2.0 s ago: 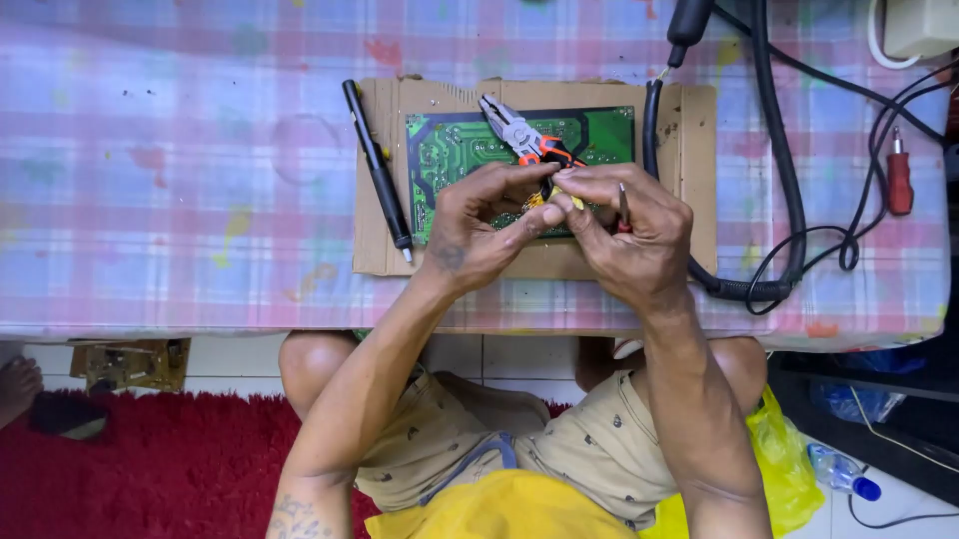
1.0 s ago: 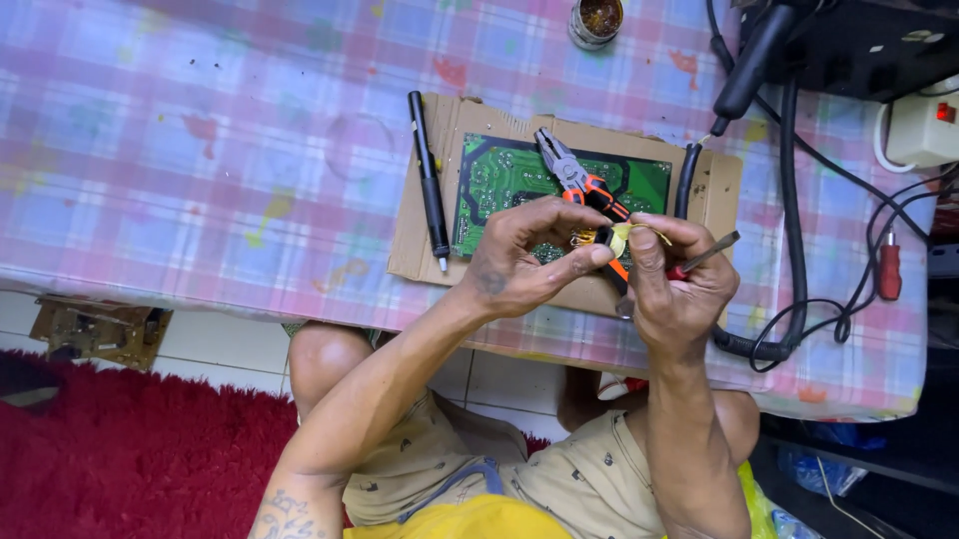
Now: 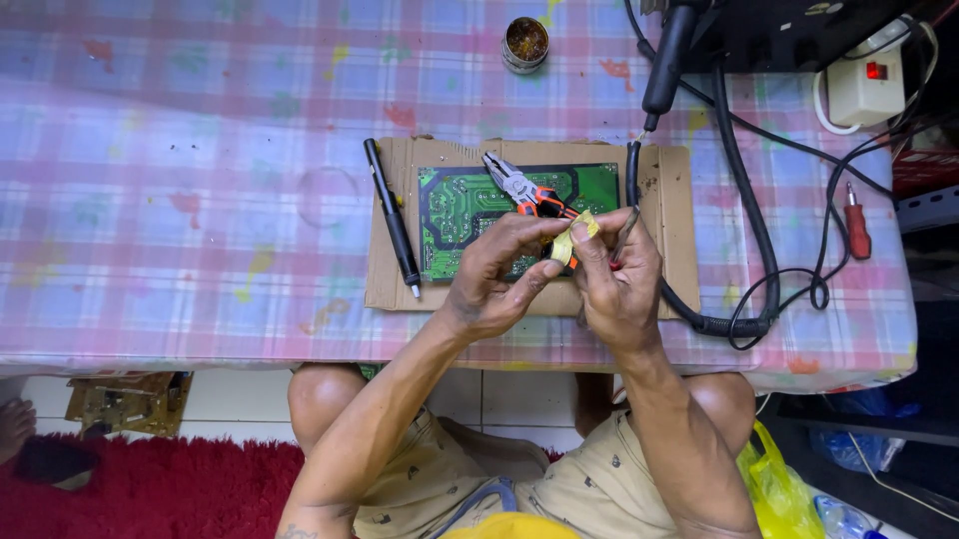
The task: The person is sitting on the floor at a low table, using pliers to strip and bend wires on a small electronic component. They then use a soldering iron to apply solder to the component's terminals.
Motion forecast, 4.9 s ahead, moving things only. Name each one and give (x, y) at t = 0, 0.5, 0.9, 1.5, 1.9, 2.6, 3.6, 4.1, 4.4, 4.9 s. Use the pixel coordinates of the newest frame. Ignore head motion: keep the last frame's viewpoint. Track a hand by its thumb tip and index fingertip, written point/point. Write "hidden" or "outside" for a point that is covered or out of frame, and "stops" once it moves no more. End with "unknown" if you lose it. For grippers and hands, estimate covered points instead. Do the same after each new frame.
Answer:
small yellow transformer coil: (559, 250) (544, 255) (559, 250) (539, 247) (537, 248) (551, 282) (550, 248) (522, 225) (534, 242) (530, 222)
flat screwdriver with red collar: (616, 258) (615, 275) (626, 260) (622, 264) (632, 259) (618, 258) (624, 264) (592, 269) (598, 264) (616, 261)
strip of yellow tape: (581, 228) (566, 252) (587, 226) (599, 217) (624, 201) (610, 202) (589, 238) (571, 256) (584, 259) (584, 245)
left hand: (558, 262)/(564, 220) (565, 273)/(550, 224) (559, 260)/(572, 223) (536, 260)/(545, 233) (552, 260)/(555, 211) (553, 293)/(574, 199) (545, 253)/(565, 230) (523, 239)/(527, 205) (544, 261)/(539, 220) (516, 226)/(539, 217)
right hand: (586, 229)/(580, 233) (567, 243)/(575, 239) (594, 228)/(591, 228) (607, 221)/(603, 214) (639, 204)/(635, 198) (617, 201)/(616, 197) (596, 237)/(583, 221) (548, 253)/(544, 237) (557, 253)/(564, 269) (581, 245)/(585, 270)

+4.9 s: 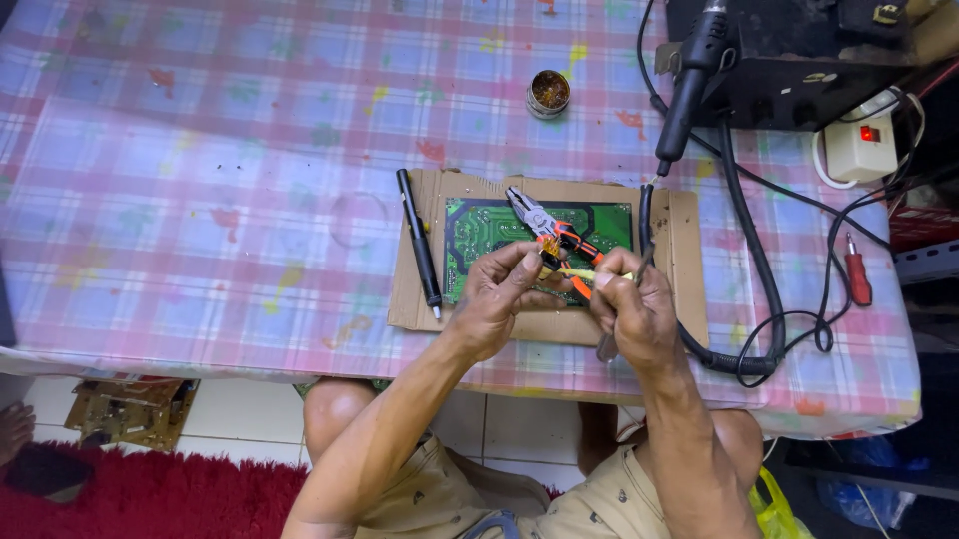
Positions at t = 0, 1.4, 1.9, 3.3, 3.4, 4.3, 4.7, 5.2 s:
small yellow transformer coil: (550, 252) (544, 246) (561, 254) (545, 251) (535, 242) (522, 234) (557, 255) (570, 257)
flat screwdriver with red collar: (629, 292) (617, 291) (622, 285) (609, 282) (625, 284) (614, 290) (628, 290) (646, 300)
strip of yellow tape: (599, 275) (594, 277) (594, 270) (593, 263) (604, 256) (597, 291) (610, 296) (627, 300)
left hand: (538, 254)/(558, 247) (530, 237)/(545, 232) (553, 257)/(556, 244) (542, 246)/(555, 227) (521, 238)/(546, 225) (507, 235)/(541, 211) (550, 264)/(571, 232) (558, 267)/(572, 227)
right hand: (596, 275)/(600, 298) (561, 277)/(573, 257) (577, 263)/(572, 244) (581, 251)/(563, 242) (610, 244)/(589, 233) (557, 270)/(565, 247) (565, 270)/(568, 255) (582, 270)/(582, 259)

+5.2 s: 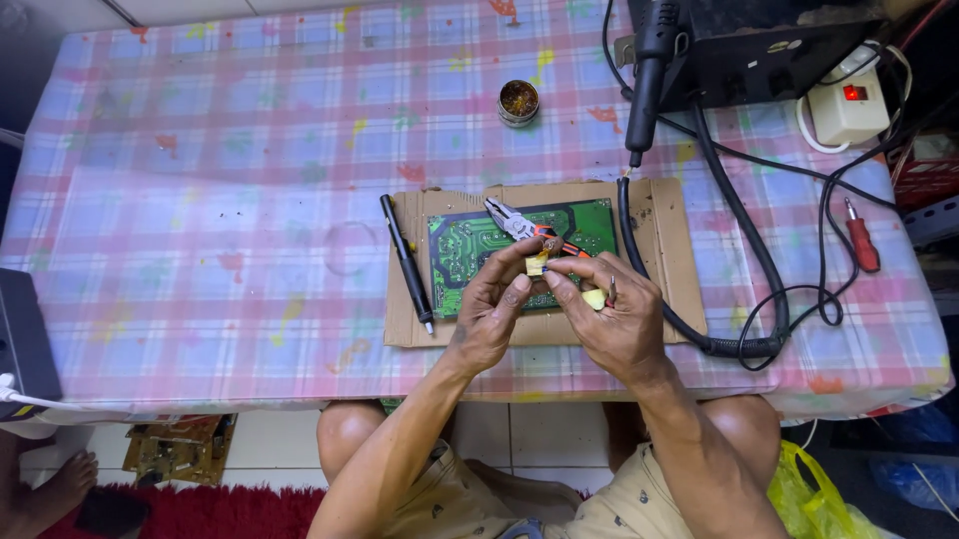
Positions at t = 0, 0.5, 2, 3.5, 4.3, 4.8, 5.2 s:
small yellow transformer coil: (536, 264) (531, 262) (529, 287) (537, 290) (528, 281) (530, 272) (499, 250)
flat screwdriver with red collar: (611, 298) (616, 297) (604, 319) (571, 325) (591, 313) (604, 305) (601, 312)
left hand: (527, 275)/(539, 234) (512, 269)/(536, 236) (512, 273)/(530, 250) (547, 296)/(542, 264) (516, 263)/(535, 252) (521, 269)/(527, 245) (487, 250)/(486, 238)
right hand: (547, 275)/(544, 265) (574, 266)/(556, 254) (548, 290)/(540, 278) (557, 293)/(553, 289) (545, 290)/(540, 274) (552, 276)/(552, 272) (553, 287)/(552, 283)

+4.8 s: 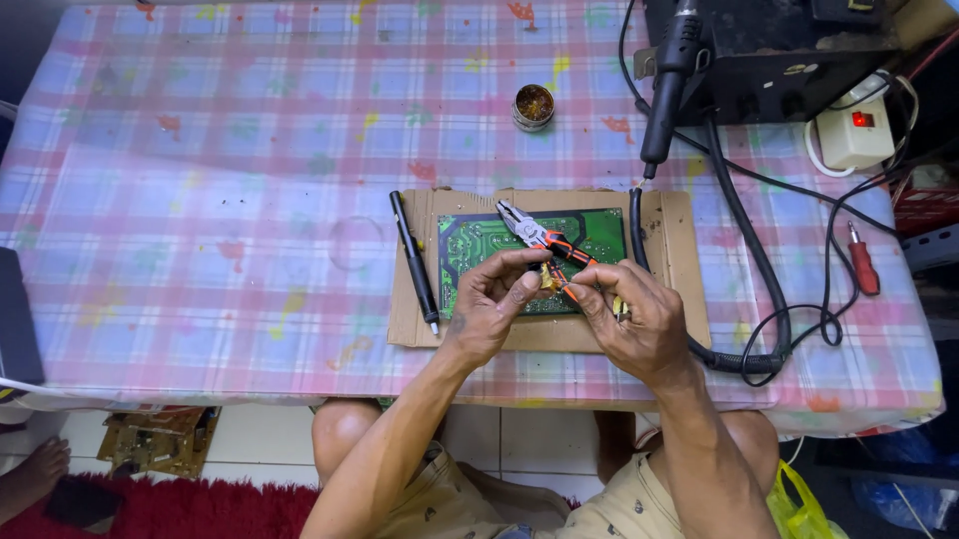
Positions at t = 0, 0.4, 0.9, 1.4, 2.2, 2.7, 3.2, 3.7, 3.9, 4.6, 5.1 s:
small yellow transformer coil: (547, 277) (515, 254) (518, 290) (474, 256) (501, 263) (430, 337) (524, 253) (541, 251) (539, 244) (550, 211) (560, 209)
flat screwdriver with red collar: (623, 314) (620, 322) (675, 285) (699, 287) (657, 337) (626, 374) (678, 325) hidden hidden hidden hidden
strip of yellow tape: (617, 305) (613, 314) (670, 276) (707, 272) hidden hidden hidden hidden hidden hidden hidden
left hand: (539, 274)/(545, 250) (504, 253)/(502, 241) (505, 266)/(527, 262) (445, 236)/(491, 236) (477, 245)/(520, 256) (392, 326)/(434, 321) (502, 254)/(507, 244) (534, 269)/(532, 233) (531, 262)/(530, 226) (532, 220)/(541, 185) (554, 230)/(555, 185)
right hand: (572, 283)/(572, 279) (572, 294)/(571, 290) (639, 245)/(637, 241) (675, 238)/(677, 236) unknown

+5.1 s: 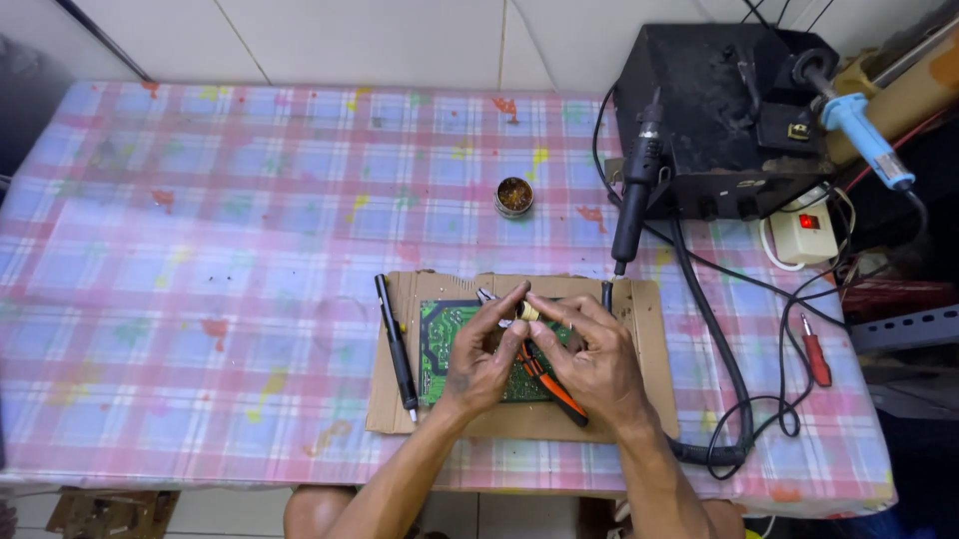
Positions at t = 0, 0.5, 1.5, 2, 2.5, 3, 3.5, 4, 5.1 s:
small yellow transformer coil: (527, 310) (541, 232) (536, 181) (515, 173) (506, 192) (521, 204) (515, 198) (542, 206) (548, 173)
flat screwdriver with red collar: hidden (618, 255) (631, 232) (630, 221) (602, 335) (571, 350) (597, 299) (638, 218) (645, 229)
green circuit board: (509, 352) (509, 352) (509, 352) (509, 352) (508, 344) (517, 323) (515, 302) stops
orange-handled pliers: (521, 331) (521, 331) (521, 331) (521, 331) (519, 328) (529, 306) (528, 286) stops
brown cardboard sheet: (521, 356) (521, 356) (521, 356) (521, 356) (520, 351) (531, 334) (526, 315) stops
left hand: (522, 329)/(524, 287) (543, 248)/(537, 210) (544, 201)/(545, 153) (524, 180)/(523, 149) (510, 199)/(535, 196) (526, 209)/(555, 204) (521, 203)/(547, 194) (544, 205)/(562, 180) (538, 186)/(547, 140)
right hand: (538, 329)/(531, 298) (555, 245)/(549, 221) (586, 188)/(570, 195) (608, 193)/(600, 210) (507, 359)/(512, 281) (502, 383)/(495, 297) (504, 301)/(525, 238) (611, 186)/(590, 146) (575, 198)/(580, 170)

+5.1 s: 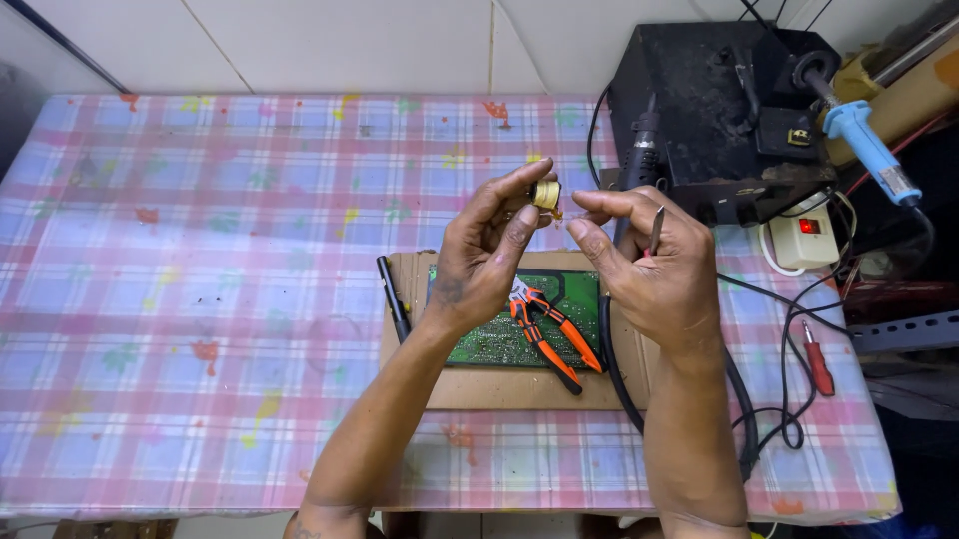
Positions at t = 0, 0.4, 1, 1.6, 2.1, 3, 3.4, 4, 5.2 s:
small yellow transformer coil: (545, 196) (550, 201) (549, 200) (556, 207) (546, 203) (595, 216) (587, 237) (560, 236) (558, 220)
flat screwdriver with red collar: (649, 255) (644, 250) (686, 229) (670, 251) (631, 248) (662, 245) (639, 244) (613, 236) (609, 235)
left hand: (535, 210)/(544, 161) (540, 214)/(547, 169) (537, 217)/(540, 180) (543, 216)/(541, 194) (521, 202)/(538, 191) (540, 220)/(535, 205) (507, 197)/(515, 192) (509, 209)/(512, 216) (529, 223)/(518, 187)
right hand: (575, 222)/(580, 192) (566, 226)/(578, 198) (675, 208)/(669, 150) (592, 225)/(604, 182) (573, 238)/(573, 216) (589, 229)/(603, 200) (586, 241)/(582, 209) (566, 228)/(552, 205) (570, 217)/(555, 181)

